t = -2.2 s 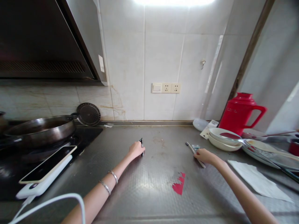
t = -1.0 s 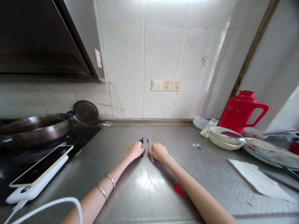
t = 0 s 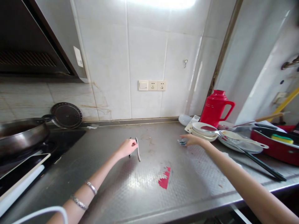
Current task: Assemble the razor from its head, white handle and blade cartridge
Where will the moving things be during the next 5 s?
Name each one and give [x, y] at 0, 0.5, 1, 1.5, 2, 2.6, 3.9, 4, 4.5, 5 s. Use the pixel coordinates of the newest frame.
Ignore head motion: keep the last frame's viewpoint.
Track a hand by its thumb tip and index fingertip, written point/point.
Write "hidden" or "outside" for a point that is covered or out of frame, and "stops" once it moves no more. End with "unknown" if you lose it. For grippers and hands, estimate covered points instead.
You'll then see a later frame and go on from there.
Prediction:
clear pack of blade cartridges: [182, 142] [181, 142] [156, 145] [148, 149] [144, 144] stops
left hand: [138, 144]/[136, 149] [137, 144]/[136, 148] [154, 153]/[151, 142] [149, 154]/[147, 145] [144, 147]/[142, 144] [142, 149]/[141, 142] [116, 144]/[114, 141] [116, 144]/[114, 141] [115, 143]/[114, 141] [133, 145]/[130, 146]
right hand: [188, 146]/[179, 137] [186, 144]/[177, 133] [163, 150]/[153, 135] [156, 152]/[149, 135] [160, 150]/[154, 137] [161, 147]/[155, 137] [163, 140]/[161, 138] stops

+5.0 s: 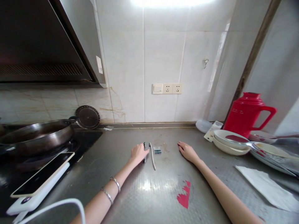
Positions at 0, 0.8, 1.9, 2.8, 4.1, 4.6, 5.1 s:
black and silver razor handle: [145, 153] [141, 144] [139, 145] [145, 140] [144, 135] stops
dark razor blade head: [144, 144] [140, 134] [141, 138] [148, 133] hidden hidden hidden
left hand: [147, 150]/[144, 151] [142, 138]/[142, 141] [141, 137]/[141, 144] [147, 135]/[146, 144] [145, 131]/[145, 140] stops
right hand: [180, 147]/[177, 144] [180, 147]/[177, 144] [180, 147]/[177, 144] [153, 132]/[149, 130] [146, 140]/[145, 143] [150, 141]/[146, 139] [152, 155]/[149, 150]

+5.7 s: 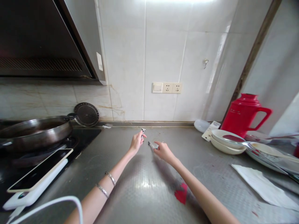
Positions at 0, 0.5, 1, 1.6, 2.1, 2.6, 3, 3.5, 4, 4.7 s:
black and silver razor handle: [142, 135] [140, 140] [142, 141] [144, 147] [144, 147] [145, 147] [145, 148] stops
white toothbrush: [156, 149] [159, 143] [163, 134] [160, 136] [157, 139] [160, 137] [159, 141] [160, 141] [162, 140] [163, 139]
left hand: [142, 131]/[145, 138] [141, 136]/[144, 142] [143, 139]/[146, 142] [148, 145]/[145, 144] [148, 145]/[145, 144] [149, 146]/[146, 145] [150, 146]/[146, 145] stops
right hand: [156, 149]/[153, 143] [159, 140]/[160, 138] [163, 140]/[162, 136] [167, 139]/[162, 136] [164, 141]/[160, 138] [165, 139]/[162, 138] [165, 140]/[162, 140] stops

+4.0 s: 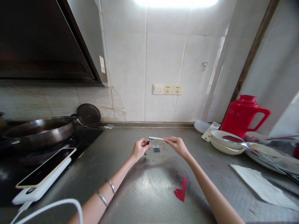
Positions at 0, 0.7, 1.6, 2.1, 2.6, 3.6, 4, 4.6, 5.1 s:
black and silver razor handle: [147, 147] [148, 148] [147, 144] [146, 141] [147, 141] [148, 141] [150, 142] stops
white toothbrush: [162, 139] [163, 139] [162, 136] [161, 143] [162, 149] [160, 149] [161, 149] [162, 154] [164, 151]
left hand: [151, 146]/[148, 145] [152, 146]/[149, 145] [150, 143]/[148, 144] [147, 140]/[149, 144] unknown
right hand: [166, 140]/[163, 140] [166, 142]/[163, 141] [164, 139]/[161, 136] [161, 148]/[158, 144] [163, 155]/[158, 150] [161, 158]/[158, 152] [162, 160]/[159, 153] [162, 163]/[161, 155] [163, 160]/[161, 153]

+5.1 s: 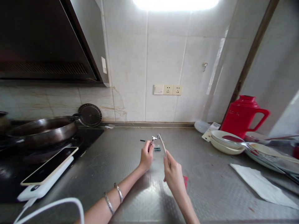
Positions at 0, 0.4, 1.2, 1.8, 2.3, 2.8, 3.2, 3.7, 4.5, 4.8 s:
black and silver razor handle: [152, 142] [152, 142] [151, 143] [152, 144] [146, 139] [147, 144] [149, 145] [150, 147] [152, 149] [152, 149]
white toothbrush: [165, 150] [166, 152] [163, 155] [161, 157] [173, 130] [161, 139] [163, 139] stops
left hand: [153, 145]/[154, 146] [154, 144]/[155, 146] [153, 146]/[152, 146] [154, 146]/[153, 146] [148, 140]/[150, 141] [153, 141]/[151, 146] [154, 142]/[153, 147] [156, 143]/[154, 149] [156, 147]/[155, 153] [156, 148]/[155, 154]
right hand: [164, 159]/[162, 152] [166, 161]/[164, 154] [161, 164]/[160, 155] [160, 165]/[159, 157] [175, 137]/[173, 137] [164, 136]/[164, 147] [166, 138]/[166, 148] [166, 138]/[167, 149] stops

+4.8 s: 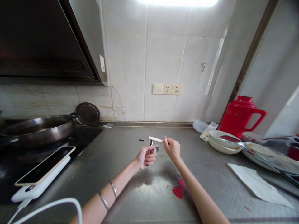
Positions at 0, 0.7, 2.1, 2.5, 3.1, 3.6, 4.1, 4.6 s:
black and silver razor handle: [150, 149] [146, 144] [145, 144] [146, 143] [148, 144] [148, 145] [148, 142] [144, 146]
white toothbrush: [162, 141] [161, 139] [151, 159] [155, 158] [154, 156] [152, 161] [146, 165] [164, 130]
left hand: [154, 147]/[153, 153] [152, 143]/[148, 152] [152, 142]/[148, 151] [151, 142]/[148, 150] [153, 143]/[150, 152] [154, 143]/[150, 153] [154, 143]/[149, 152] [151, 143]/[143, 151]
right hand: [166, 138]/[167, 147] [163, 142]/[163, 154] [152, 163]/[151, 173] [154, 162]/[153, 171] [154, 160]/[152, 170] [152, 164]/[150, 175] [148, 168]/[144, 177] [166, 130]/[167, 140]

